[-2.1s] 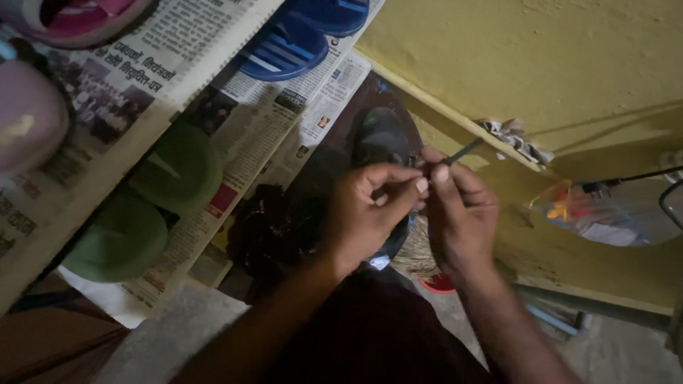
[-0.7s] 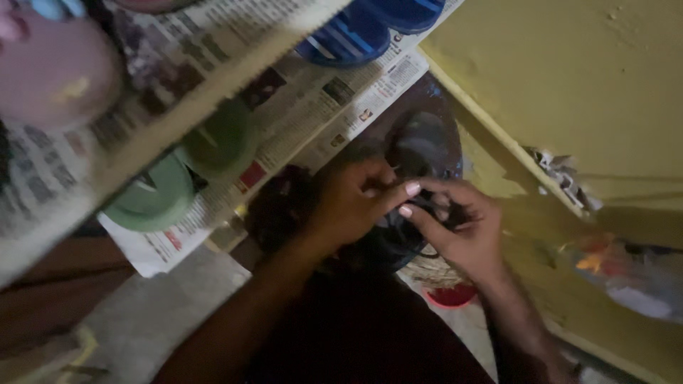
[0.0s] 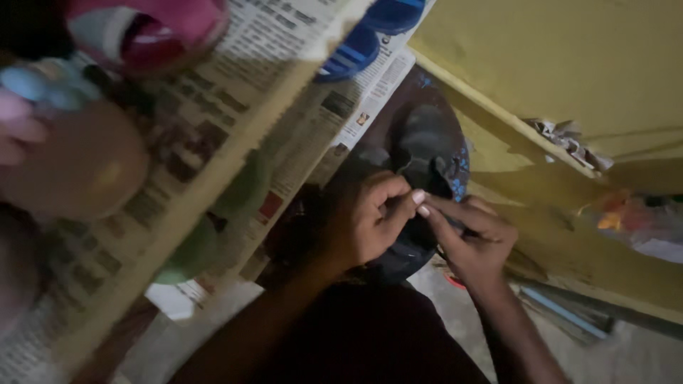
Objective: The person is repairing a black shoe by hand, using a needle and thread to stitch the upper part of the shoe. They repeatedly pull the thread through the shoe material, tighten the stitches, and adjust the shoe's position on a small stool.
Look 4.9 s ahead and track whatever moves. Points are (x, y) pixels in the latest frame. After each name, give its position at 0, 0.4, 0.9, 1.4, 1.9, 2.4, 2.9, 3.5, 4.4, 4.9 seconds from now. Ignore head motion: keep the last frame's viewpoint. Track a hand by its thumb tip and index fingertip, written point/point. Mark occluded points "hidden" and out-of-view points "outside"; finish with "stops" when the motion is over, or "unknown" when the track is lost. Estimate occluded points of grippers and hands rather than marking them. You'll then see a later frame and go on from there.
black shoe: (419, 183) (419, 183) (419, 183) (419, 183) (419, 183) (419, 183) (419, 183) (433, 209) (429, 211) (427, 212)
black shoelace: (420, 203) (452, 177) (425, 167) (430, 168) (440, 171) (439, 173) (410, 168) (404, 162) (404, 161) (398, 157)
left hand: (418, 195)/(405, 204) (444, 164)/(430, 177) (410, 162)/(409, 153) (435, 183)/(437, 152) (435, 179)/(436, 168) (437, 172)/(432, 168) (418, 172)/(408, 160) (404, 164)/(401, 158) (405, 164)/(404, 158) (394, 148)/(403, 150)
right hand: (427, 210)/(433, 195) (463, 179)/(467, 171) (445, 174)/(445, 169) (442, 166)/(443, 159) (450, 173)/(448, 166) (450, 175)/(450, 164) (446, 161)/(447, 152) (426, 164)/(429, 158) (418, 171)/(424, 159) (419, 167)/(421, 158)

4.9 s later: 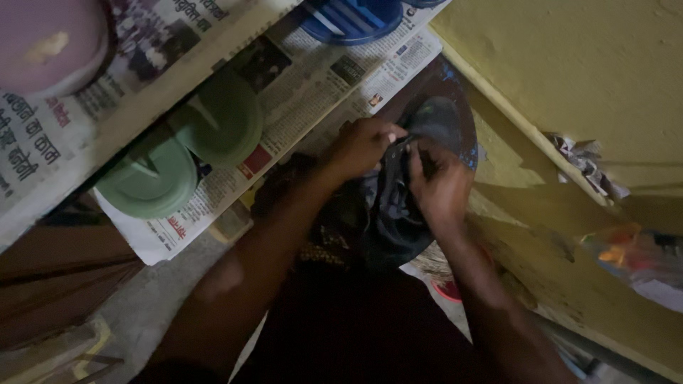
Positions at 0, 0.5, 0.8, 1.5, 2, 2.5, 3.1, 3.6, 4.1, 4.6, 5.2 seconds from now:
left hand: (394, 128)/(403, 134) (401, 138)/(401, 135) (403, 136)/(398, 141) (392, 138)/(391, 133) (391, 138)/(386, 126) (410, 140)/(411, 133) (398, 139)/(405, 138) (390, 138)/(399, 137) (399, 137)/(395, 141) (398, 140)/(398, 144) (403, 140)/(397, 136)
right hand: (414, 150)/(418, 141) (413, 148)/(418, 140) (413, 151)/(420, 140) (424, 162)/(435, 154) (421, 162)/(432, 155) (417, 156)/(426, 147) (408, 157)/(417, 150) (412, 154)/(419, 147) (410, 149)/(419, 143) (415, 151)/(431, 140) (412, 156)/(434, 130)

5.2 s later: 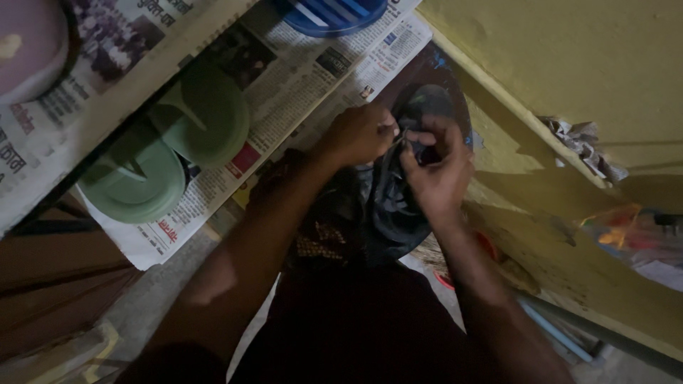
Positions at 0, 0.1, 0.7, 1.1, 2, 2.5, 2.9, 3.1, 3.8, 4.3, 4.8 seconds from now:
black shoelace: (395, 132) (395, 132) (394, 131) (392, 131) (407, 142) (406, 142) (408, 144) (410, 144) (407, 143) (409, 140) (403, 146)
left hand: (396, 130)/(390, 127) (397, 138)/(389, 138) (398, 133)/(394, 132) (396, 139)/(392, 123) (397, 147)/(398, 138) (390, 164)/(396, 136) (402, 151)/(407, 143) (402, 151)/(402, 142) (403, 150)/(398, 139) (402, 155)/(400, 140) (398, 145)/(393, 141)
right hand: (405, 147)/(426, 119) (404, 146)/(426, 121) (406, 145)/(426, 122) (411, 138)/(431, 132) (414, 149)/(425, 133) (420, 149)/(434, 138) (419, 147)/(434, 139) (423, 148)/(436, 140) (414, 149)/(412, 138) (416, 144)/(416, 139) (410, 157)/(409, 126)

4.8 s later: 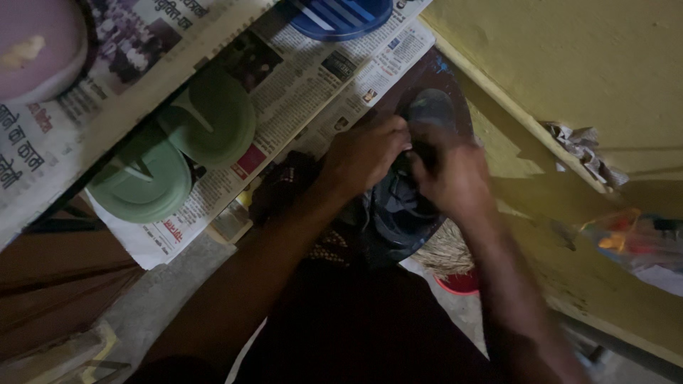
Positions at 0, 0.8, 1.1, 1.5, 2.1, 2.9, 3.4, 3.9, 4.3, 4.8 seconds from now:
black shoelace: (407, 149) (408, 141) (405, 140) (403, 133) (398, 135) (389, 134) (394, 137) stops
left hand: (402, 149)/(397, 144) (402, 143)/(401, 134) (398, 141)/(399, 135) (398, 134)/(399, 134) (392, 143)/(408, 124) (390, 134)/(388, 130) (388, 138)/(384, 125) (390, 139)/(404, 124) (392, 137)/(397, 130) (394, 137)/(399, 129)
right hand: (414, 160)/(414, 130) (419, 149)/(415, 137) (413, 151)/(411, 139) (411, 151)/(417, 137) (415, 151)/(426, 140) (415, 151)/(423, 143) (410, 153)/(419, 143) (409, 151)/(416, 144) (406, 151)/(414, 141) (409, 151)/(422, 144)

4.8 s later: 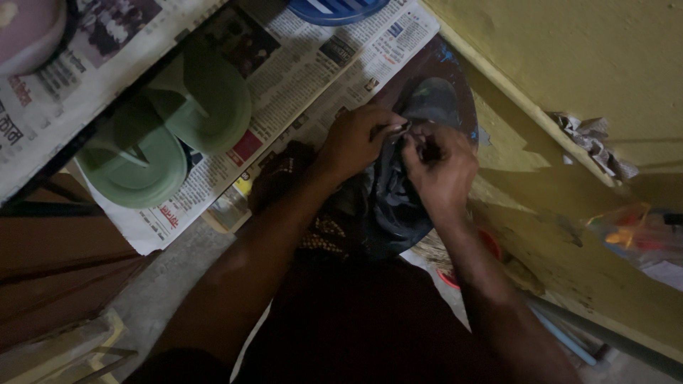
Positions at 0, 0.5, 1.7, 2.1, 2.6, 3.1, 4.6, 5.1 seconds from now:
right hand: (409, 141)/(423, 133) (410, 144)/(419, 134) (412, 139)/(418, 131) (411, 134)/(419, 133) (409, 138)/(414, 117) (413, 141)/(411, 127) (431, 135)/(426, 118) (429, 146)/(415, 124)

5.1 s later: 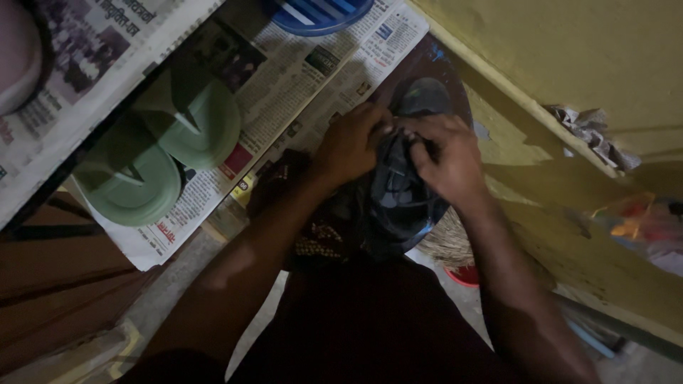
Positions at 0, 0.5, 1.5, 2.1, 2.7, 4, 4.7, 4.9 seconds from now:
black shoelace: (393, 129) (392, 128) (387, 131) (394, 136) (397, 141) (388, 140) (380, 120) (377, 114)
left hand: (385, 128)/(384, 121) (388, 133)/(385, 123) (383, 138)/(382, 126) (387, 141)/(386, 128) (384, 122)/(386, 121) (383, 122)/(385, 117) (353, 100)/(356, 97) (352, 98)/(354, 91)
right hand: (419, 146)/(402, 125) (412, 135)/(401, 120) (424, 149)/(416, 135) (419, 140)/(402, 134) (414, 146)/(402, 138) (398, 157)/(394, 142) (405, 156)/(403, 142) (422, 163)/(435, 121)

